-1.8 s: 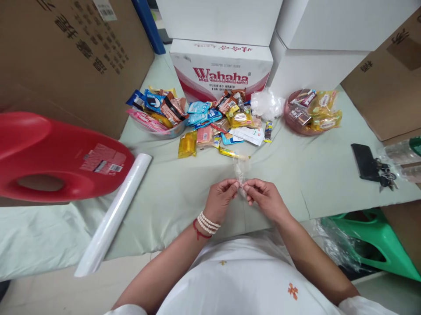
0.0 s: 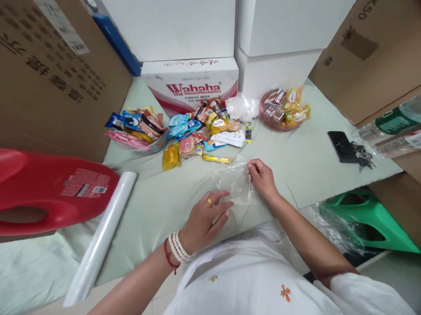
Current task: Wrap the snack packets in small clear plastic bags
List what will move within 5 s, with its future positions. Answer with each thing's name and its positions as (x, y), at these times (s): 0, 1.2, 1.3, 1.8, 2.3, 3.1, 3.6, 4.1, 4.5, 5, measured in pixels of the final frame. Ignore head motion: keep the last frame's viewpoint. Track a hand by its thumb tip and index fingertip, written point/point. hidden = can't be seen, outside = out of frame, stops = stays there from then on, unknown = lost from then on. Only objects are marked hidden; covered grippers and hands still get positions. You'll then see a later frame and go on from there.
clear plastic bag: (235, 182) (235, 195) (231, 196) (231, 197) (233, 204) (206, 193) (207, 184) (219, 184) (211, 188) (225, 197)
left hand: (225, 214)/(235, 208) (205, 183)/(206, 178) (205, 178)/(204, 175) (211, 187)/(199, 180) (233, 193)/(229, 192) (186, 183)/(184, 184) (179, 189)/(180, 178) (199, 200)/(198, 177) (192, 209)/(193, 189) (205, 196)/(202, 183)
right hand: (248, 163)/(247, 167) (248, 178)/(246, 182) (246, 180)/(244, 184) (247, 174)/(244, 177) (240, 177)/(239, 181) (224, 172)/(230, 172) (228, 169)/(236, 172) (259, 157)/(264, 158) (223, 172)/(223, 159) (183, 160)/(190, 151)

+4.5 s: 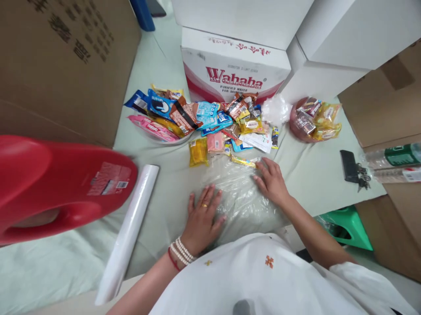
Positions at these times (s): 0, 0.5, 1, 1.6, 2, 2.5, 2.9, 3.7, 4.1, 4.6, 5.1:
clear plastic bag: (240, 194) (250, 203) (252, 198) (246, 194) (246, 184) (244, 182) (231, 186) (250, 183) (233, 180) (248, 170) (310, 113)
yellow snack packet: (198, 151) (198, 151) (218, 160) (245, 187) (245, 187) (245, 187) (237, 186) (241, 184) (232, 180) (246, 170) (309, 113)
left hand: (221, 213)/(222, 193) (231, 200)/(227, 186) (232, 200)/(229, 182) (218, 232)/(230, 213) (214, 199)/(213, 201) (217, 182)/(197, 170) (219, 180)/(208, 170) (245, 199)/(248, 182) (241, 198)/(245, 189) (208, 211)/(207, 203) (212, 212)/(213, 204)
right hand: (252, 179)/(252, 165) (224, 167)/(226, 155) (229, 168)/(219, 161) (278, 211)/(268, 207) (276, 187)/(273, 190) (245, 162)/(242, 148) (250, 197)/(239, 197) (267, 184)/(265, 176) (245, 180)/(241, 181) (254, 176)/(247, 165) (305, 112)/(301, 111)

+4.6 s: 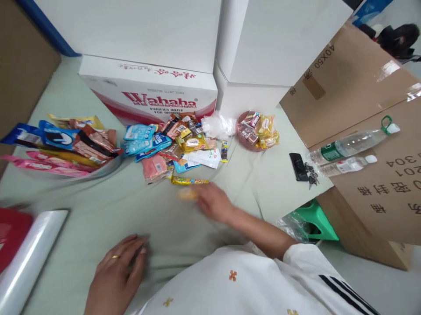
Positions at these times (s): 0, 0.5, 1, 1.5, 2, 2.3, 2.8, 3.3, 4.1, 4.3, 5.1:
clear plastic bag: (189, 193) (250, 126) (248, 131) stops
yellow snack packet: (189, 193) (250, 126) (248, 131) stops
clear plastic bag: hidden hidden hidden hidden (216, 125) (191, 199) (191, 201) (181, 206) (161, 215) (156, 213) (184, 207)
left hand: (142, 253)/(145, 241) (149, 253)/(152, 241) (149, 252)/(152, 241) (137, 259)/(139, 248) (141, 250)/(148, 244) (186, 207)/(188, 204) (172, 216)/(170, 217) (162, 211)/(159, 214) (112, 229)/(99, 234) (114, 221)/(101, 225) (170, 220)/(162, 214)
right hand: (200, 197)/(190, 187) (247, 125)/(246, 124) (260, 121)/(264, 122) (245, 116)/(244, 114) (220, 131)/(220, 133) (192, 199)/(196, 198) (212, 190)/(215, 193) (206, 204)/(197, 200) (202, 207)/(199, 201) (190, 217)/(189, 211) (204, 208)/(205, 206)

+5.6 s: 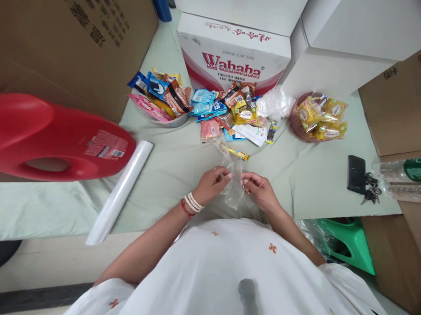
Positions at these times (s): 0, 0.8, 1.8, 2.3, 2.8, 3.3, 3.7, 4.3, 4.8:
clear plastic bag: (234, 179) (234, 176) (233, 181) (239, 175) (240, 174) (234, 179) (227, 178) (231, 173) (230, 170)
yellow snack packet: (245, 116) (245, 116) (245, 116) (245, 116) (252, 112) (233, 180) stops
left hand: (232, 178)/(231, 180) (202, 191)/(196, 186) (201, 189)/(207, 182) (214, 178)/(214, 160) (217, 187)/(215, 166) (216, 190)/(214, 168) (210, 193)/(207, 171) (198, 188)/(202, 189) (206, 167)/(189, 146)
right hand: (242, 180)/(239, 178) (270, 174)/(266, 172) (259, 161)/(258, 163) (273, 156)/(270, 159) (251, 125)/(250, 109) (237, 171)/(235, 158) (231, 183)/(226, 169) (258, 190)/(252, 189) (237, 154)/(236, 139)

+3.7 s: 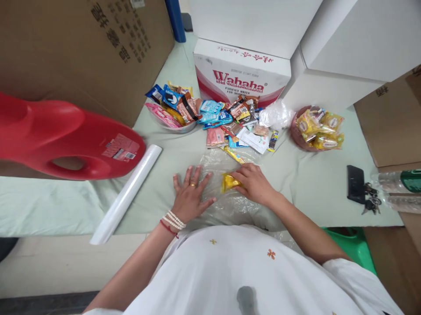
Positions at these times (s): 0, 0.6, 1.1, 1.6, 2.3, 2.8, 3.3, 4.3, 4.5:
clear plastic bag: (230, 182) (234, 177) (233, 175) (217, 179) (237, 180) (222, 170) (332, 128) (325, 125) (322, 122)
yellow snack packet: (232, 182) (234, 182) (234, 182) (227, 179) (228, 177) (222, 171) (332, 128) (325, 125) (322, 122)
left hand: (213, 197)/(211, 175) (202, 191)/(206, 192) (210, 171)/(195, 150) (202, 172)/(205, 165) (229, 188)/(236, 176) (214, 195)/(221, 182) (206, 198)/(210, 190) (198, 195)/(201, 191) (195, 196)/(198, 191)
right hand: (234, 187)/(229, 174) (260, 194)/(254, 194) (240, 159)/(239, 145) (238, 189)/(226, 189) (254, 183)/(252, 181) (218, 186)/(220, 175) (351, 124)/(349, 114) (314, 133)/(308, 130) (313, 136)/(314, 130)

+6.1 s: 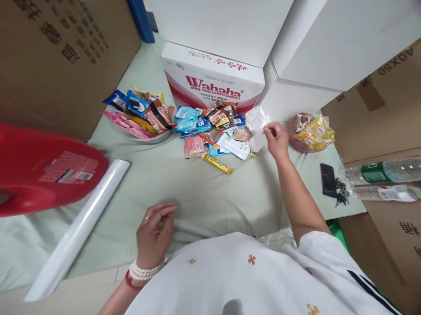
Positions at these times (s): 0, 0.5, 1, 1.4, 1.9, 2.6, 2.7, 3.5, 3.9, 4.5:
clear plastic bag: (259, 136) (267, 152) (247, 175) (235, 191) (224, 184) (222, 188) (222, 185) (204, 200) (216, 192) (236, 189)
folded clear plastic bag: (257, 143) (258, 155) stops
left hand: (169, 213)/(175, 209) (205, 198)/(210, 199) (231, 182)/(227, 180) (230, 180)/(229, 188) (224, 185)/(223, 190) (220, 190)/(218, 193) (214, 189)/(211, 192) (190, 195)/(188, 200) (213, 195)/(208, 189) (194, 231)/(196, 234)
right hand: (266, 128)/(265, 130) (275, 151)/(277, 150) (248, 169)/(247, 169) (244, 184)/(239, 184) (228, 190)/(230, 190) (228, 195)/(225, 195) (236, 189)/(234, 190) (217, 198)/(215, 198) (225, 180)/(227, 181) (249, 171)/(251, 172)

